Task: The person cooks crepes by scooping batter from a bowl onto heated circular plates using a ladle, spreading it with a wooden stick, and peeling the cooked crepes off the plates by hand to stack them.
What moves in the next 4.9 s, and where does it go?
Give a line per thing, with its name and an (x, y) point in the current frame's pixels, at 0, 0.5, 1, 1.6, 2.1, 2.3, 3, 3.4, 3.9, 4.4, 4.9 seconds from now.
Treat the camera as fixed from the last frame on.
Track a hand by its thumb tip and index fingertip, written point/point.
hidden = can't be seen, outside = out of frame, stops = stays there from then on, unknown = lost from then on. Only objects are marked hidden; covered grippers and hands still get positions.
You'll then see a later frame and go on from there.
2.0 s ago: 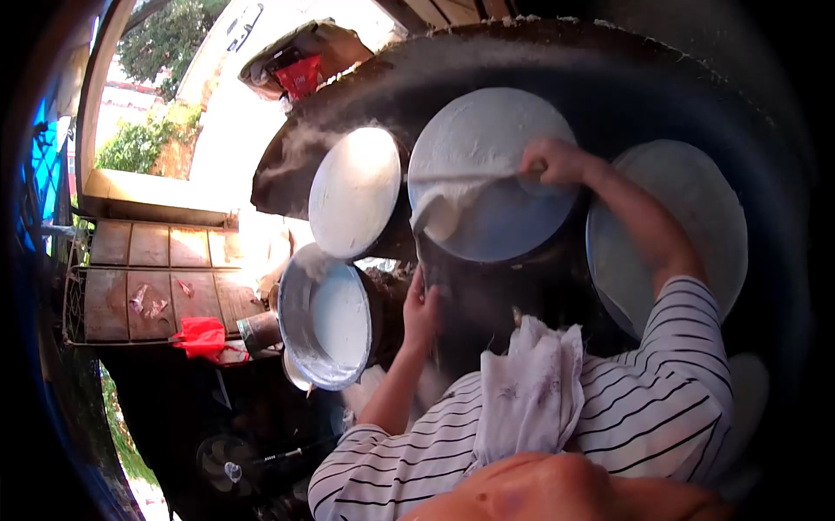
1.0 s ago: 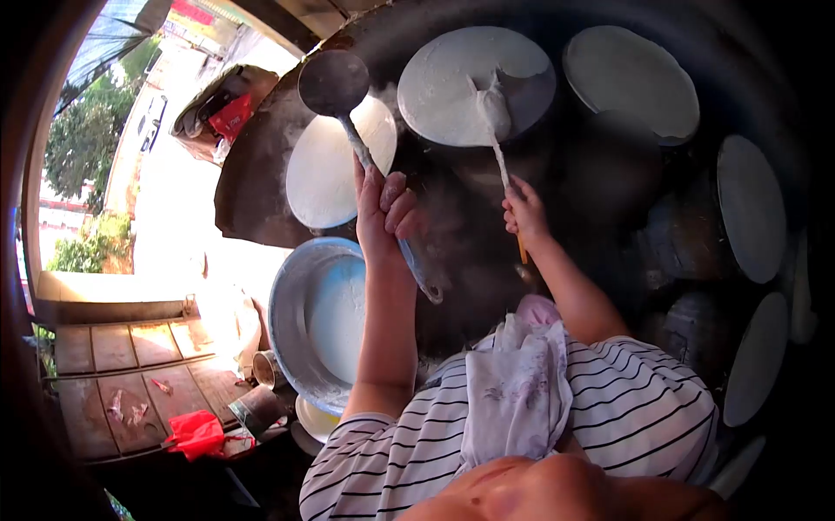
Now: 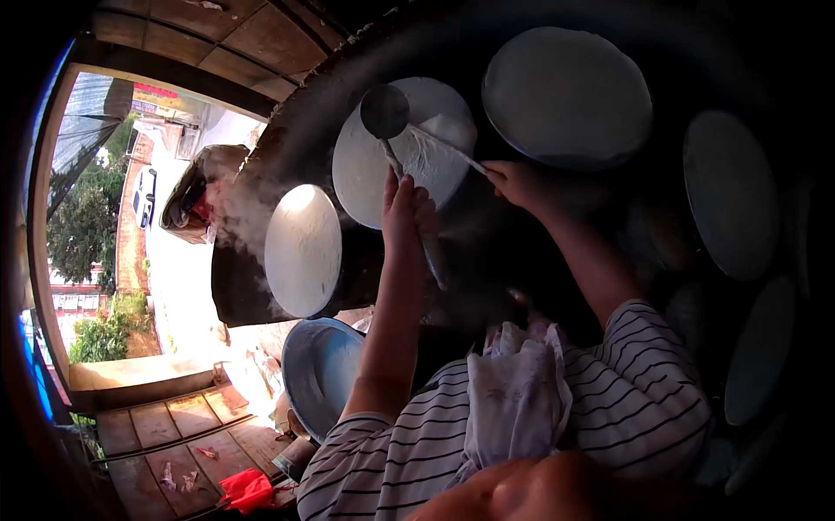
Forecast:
metal ladle: (395, 165) (379, 181) (417, 209) (256, 408) (362, 339) hidden hidden hidden hidden hidden hidden
long wooden spreading stick: (454, 151) (472, 151) (403, 189) (331, 297) (504, 119) (542, 132) (675, 62) (748, 94) (799, 201) (792, 169) (811, 238)
thin round crepe: (568, 98) (568, 98) (568, 98) (568, 98) (568, 98) (568, 98) (577, 67) (643, 104) (713, 205) (705, 204) (706, 199)
left hand: (399, 184)/(396, 168) (379, 174)/(374, 194) (419, 202)/(421, 221) (261, 411)/(272, 426) (353, 341)/(363, 332) (359, 315)/(360, 313) (552, 79)/(553, 72) (621, 143)/(632, 138) (773, 178)/(785, 178) (771, 182)/(773, 181) (777, 188)/(777, 181)
right hand: (495, 182)/(489, 172) (515, 172)/(510, 162) (476, 223)/(470, 207) (379, 312)/(370, 302) (568, 179)/(565, 158) (615, 156)/(607, 145) (657, 111)/(662, 119) (720, 129)/(729, 138) (778, 250)/(782, 256) (782, 228)/(783, 223) (789, 280)/(789, 290)

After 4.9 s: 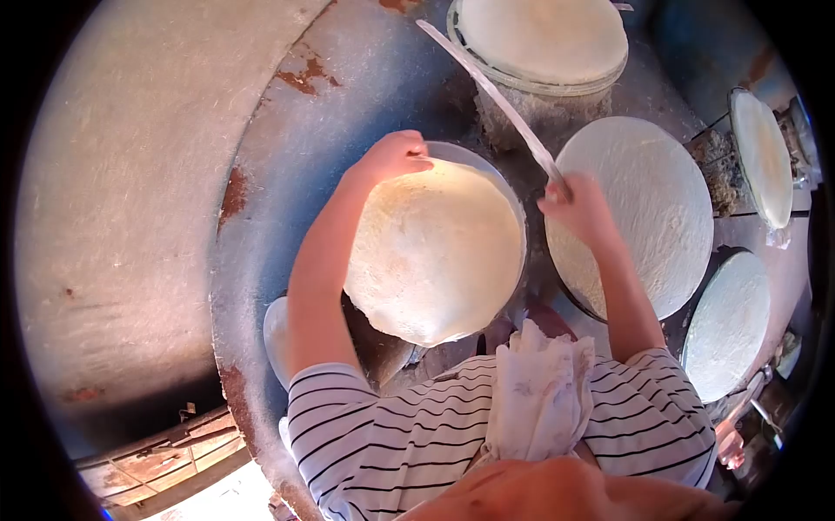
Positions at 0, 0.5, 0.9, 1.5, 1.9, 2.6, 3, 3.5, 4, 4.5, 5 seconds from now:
long wooden spreading stick: (505, 107) (511, 180) (550, 79) (585, 222) (777, 273) (697, 117) (760, 188) (797, 333) hidden (804, 204) (788, 304)
thin round crepe: (433, 250) (405, 305) (406, 318) (463, 394) (598, 251) (615, 224) (651, 242) (673, 369) hidden (763, 157) (762, 154)
left hand: (426, 166)/(420, 159) (356, 336)/(357, 325) (332, 368)/(332, 358) (368, 460)/(365, 460) (662, 237)/(640, 219) (623, 132)/(615, 119) (663, 189)/(665, 182) (695, 409)/(704, 405) unknown
right hand: (542, 207)/(560, 200) (531, 271)/(543, 273) (504, 109)/(505, 122) (565, 349)/(570, 322) (696, 318)/(711, 331) (711, 191)/(716, 190) (732, 266)/(739, 261) (746, 344)/(757, 353) unknown

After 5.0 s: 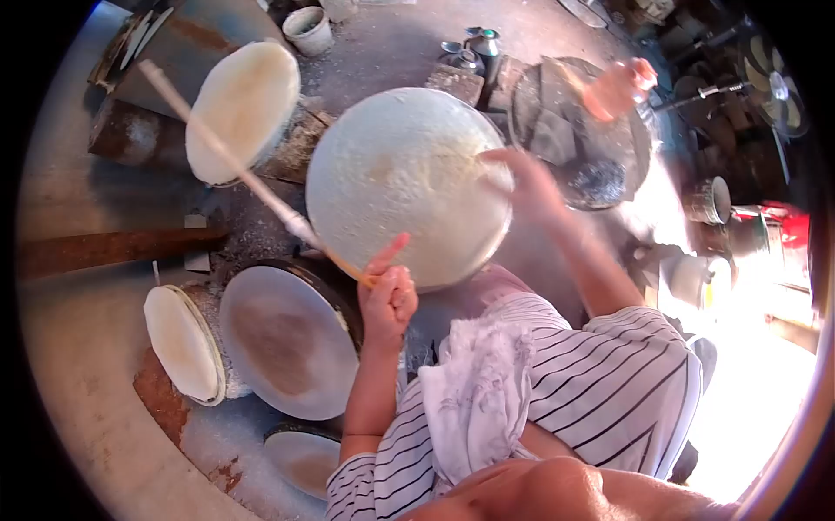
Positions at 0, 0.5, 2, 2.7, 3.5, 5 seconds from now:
long wooden spreading stick: (271, 201) (261, 367) outside outside outside outside
dark wiping cloth pad: (553, 135) (565, 136) (280, 468) outside outside (564, 260)
left hand: (395, 264)/(406, 236) (387, 348)/(386, 298) outside outside outside (471, 493)/(457, 487)
right hand: (486, 182)/(487, 157) (561, 146)/(548, 127) (285, 448)/(276, 440) (385, 498)/(384, 500) (393, 501)/(388, 505) (574, 233)/(561, 226)

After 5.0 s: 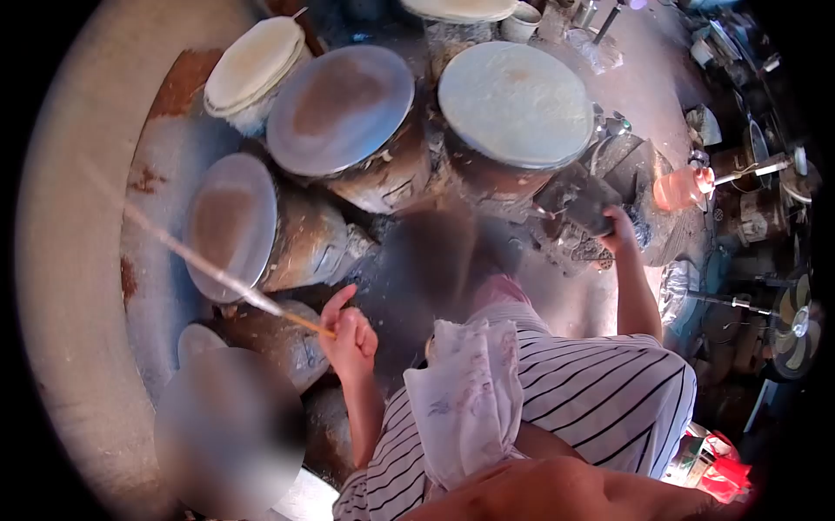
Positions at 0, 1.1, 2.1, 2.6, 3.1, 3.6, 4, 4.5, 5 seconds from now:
metal ladle: hidden (493, 484) (497, 496) outside outside outside (265, 432) (369, 73) (327, 73)
long wooden spreading stick: (222, 276) (440, 516) (492, 492) outside outside outside (380, 327) (420, 107) (393, 65)
left hand: (354, 310)/(350, 289) (470, 477)/(474, 479) (495, 493)/(497, 493) outside outside outside (266, 442)/(303, 462) (366, 76)/(371, 75) (336, 79)/(329, 65)
right hand: (601, 211)/(594, 206) (425, 489)/(424, 497) (486, 488)/(483, 489) outside outside (493, 500)/(484, 505) (438, 338)/(416, 328) (439, 160)/(436, 140) (409, 117)/(403, 105)

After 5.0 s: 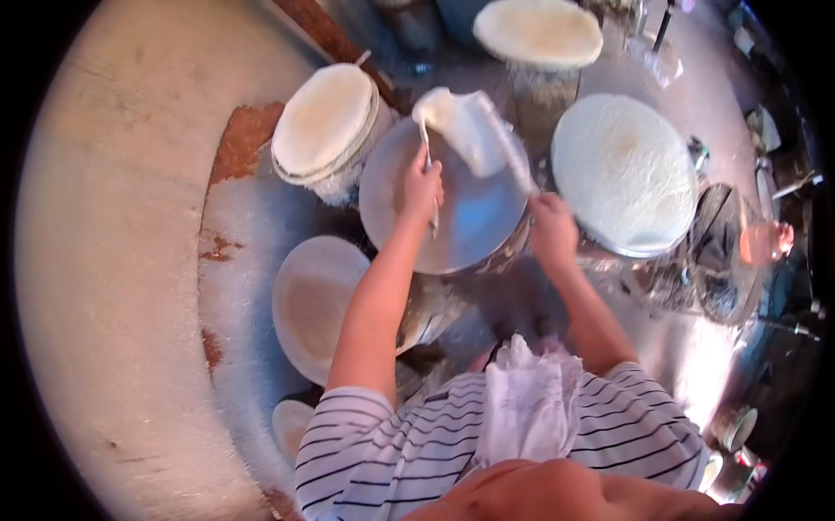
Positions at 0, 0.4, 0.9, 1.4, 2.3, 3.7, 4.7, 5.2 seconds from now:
metal ladle: (427, 154) (383, 197) (372, 244) (398, 259) (414, 224) (378, 394) (453, 219) (482, 258)
long wooden spreading stick: (509, 150) (484, 160) (423, 162) (420, 168) (441, 186) (491, 228) (545, 173) (513, 246)
left hand: (440, 163)/(426, 141) (393, 204)/(384, 184) (387, 249)/(372, 233) (400, 280)/(412, 297) (419, 247)/(444, 266) (375, 396)/(396, 424) (452, 217)/(450, 236) (486, 248)/(485, 267)
right hand: (533, 217)/(526, 202) (519, 220)/(509, 206) (468, 198)/(455, 192) (481, 171)/(466, 169) (481, 152)/(471, 152) (507, 278)/(506, 258) (576, 211)/(567, 196) (538, 272)/(532, 259)

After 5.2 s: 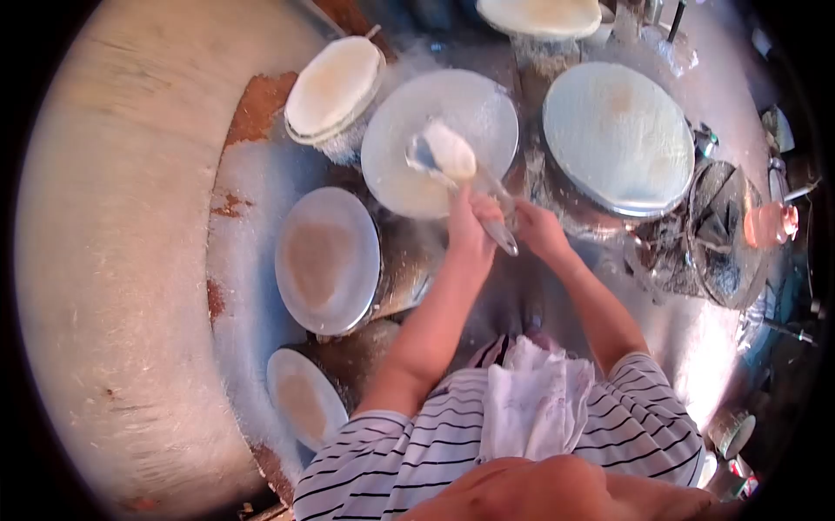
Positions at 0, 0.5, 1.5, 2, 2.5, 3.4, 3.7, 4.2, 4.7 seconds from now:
metal ladle: (459, 190) (282, 233) (295, 251) (284, 287) (292, 328) (331, 309) (360, 311) (337, 332) (279, 397)
long wooden spreading stick: (496, 189) (497, 197) (335, 238) (322, 221) (315, 243) (300, 258) (302, 259) (332, 230) (343, 347)
left hand: (463, 181)/(461, 198) (273, 232)/(277, 257) (303, 255)/(298, 246) (292, 290)/(281, 282) (290, 328)/(287, 320) (364, 321)/(347, 324) (388, 329)/(366, 327) (364, 333)/(345, 335) (293, 411)/(278, 398)
right hand: (520, 214)/(515, 203) (513, 217)/(508, 206) (371, 269)/(361, 257) (360, 247)/(350, 242) (342, 240)/(330, 241) (320, 225)/(315, 232) (322, 227)/(316, 234) (358, 186)/(346, 197) (368, 348)/(363, 339)

